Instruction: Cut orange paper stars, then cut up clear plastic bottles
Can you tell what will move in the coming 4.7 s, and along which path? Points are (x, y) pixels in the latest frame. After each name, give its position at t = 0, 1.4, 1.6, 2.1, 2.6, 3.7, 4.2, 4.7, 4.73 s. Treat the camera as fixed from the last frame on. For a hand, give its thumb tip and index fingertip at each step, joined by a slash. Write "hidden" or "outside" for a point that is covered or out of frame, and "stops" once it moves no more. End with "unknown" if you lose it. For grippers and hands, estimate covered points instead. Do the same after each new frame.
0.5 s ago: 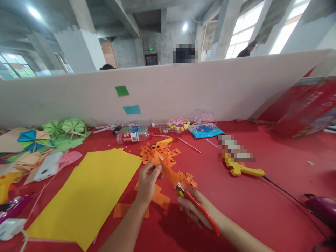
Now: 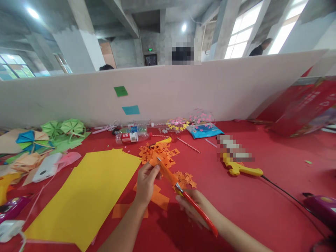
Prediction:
scissors with red and yellow handles: (183, 192) (182, 190) (182, 189) (181, 191) (182, 189) (183, 189) (189, 181) (184, 188) (184, 188)
orange paper strip: (161, 166) (154, 160) (155, 160) (153, 161) (153, 161) (153, 161) (156, 153) (146, 159) (146, 159)
left hand: (159, 165)/(160, 169) (151, 157)/(151, 162) (152, 158)/(151, 162) (152, 158)/(151, 161) (153, 158)/(152, 162) (154, 159)/(154, 165) (153, 160)/(153, 161) (154, 160)/(158, 166) (154, 160)/(157, 166)
right hand: (173, 196)/(184, 209) (174, 198)/(187, 207) (174, 198)/(187, 205) (173, 199)/(188, 206) (173, 198)/(187, 205) (173, 196)/(187, 205) (188, 181)/(189, 202) (178, 192)/(187, 208) (178, 192)/(187, 208)

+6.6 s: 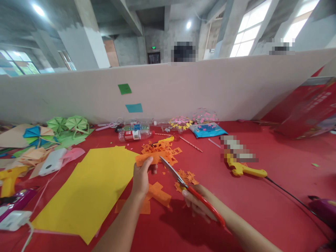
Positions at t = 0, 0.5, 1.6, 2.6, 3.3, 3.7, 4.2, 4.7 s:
orange paper strip: (148, 159) (156, 162) (153, 160) (152, 160) (159, 163) (159, 163) (156, 162) (147, 160)
left hand: (152, 157)/(154, 165) (161, 160)/(164, 171) (156, 160)/(157, 170) (156, 159)/(157, 170) (164, 163)/(167, 174) (164, 163)/(167, 174) (162, 161)/(164, 171) (155, 158)/(157, 164)

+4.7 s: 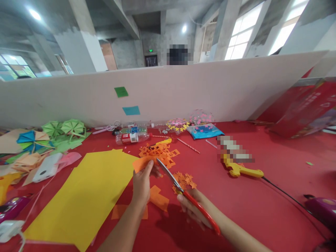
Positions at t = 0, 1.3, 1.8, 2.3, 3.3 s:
orange paper strip: (144, 163) (144, 157) (146, 154) stops

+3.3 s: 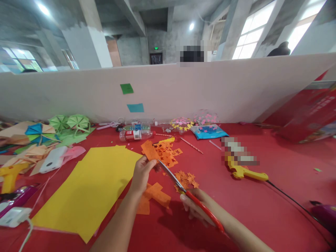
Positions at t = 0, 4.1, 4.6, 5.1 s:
orange paper strip: (150, 151) (151, 152) (154, 150) (161, 150)

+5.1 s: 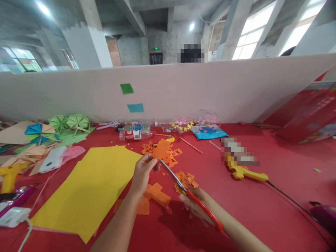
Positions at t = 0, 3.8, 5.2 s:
left hand: (157, 159)/(156, 163) (160, 163)/(161, 169) (158, 162)/(159, 168)

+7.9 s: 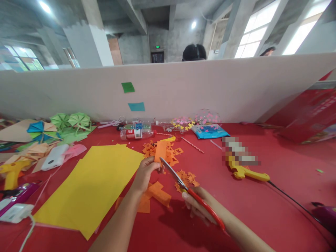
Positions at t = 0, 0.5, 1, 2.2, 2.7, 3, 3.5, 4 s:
orange paper strip: (161, 151) (161, 152) (164, 155) (171, 159) stops

